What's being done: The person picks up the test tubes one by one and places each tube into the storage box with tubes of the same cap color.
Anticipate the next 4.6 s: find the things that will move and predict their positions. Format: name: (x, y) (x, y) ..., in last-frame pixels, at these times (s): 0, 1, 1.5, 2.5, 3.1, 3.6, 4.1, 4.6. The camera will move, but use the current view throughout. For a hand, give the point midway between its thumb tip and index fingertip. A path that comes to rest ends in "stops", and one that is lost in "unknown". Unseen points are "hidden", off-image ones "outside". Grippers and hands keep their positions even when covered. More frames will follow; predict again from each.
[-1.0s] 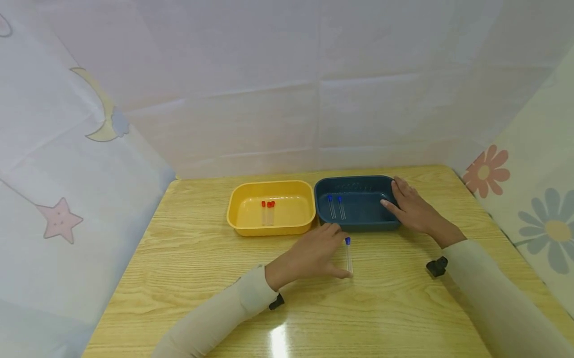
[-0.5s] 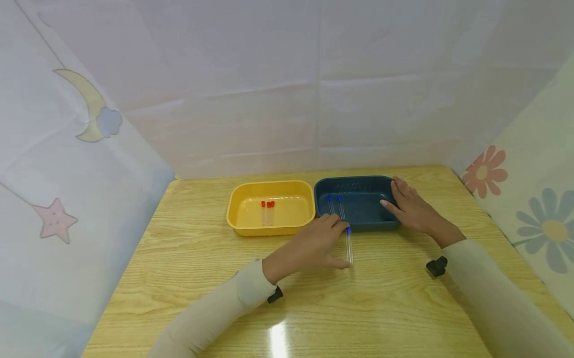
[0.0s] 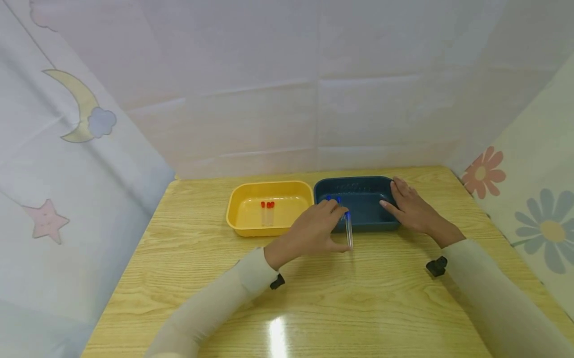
clear test tube with blue cap: (349, 230) (347, 211) (346, 204) (349, 202) (350, 203) (350, 206) hidden hidden
left hand: (356, 231) (353, 210) (352, 204) (356, 203) (356, 205) (357, 208) (354, 213) (353, 215)

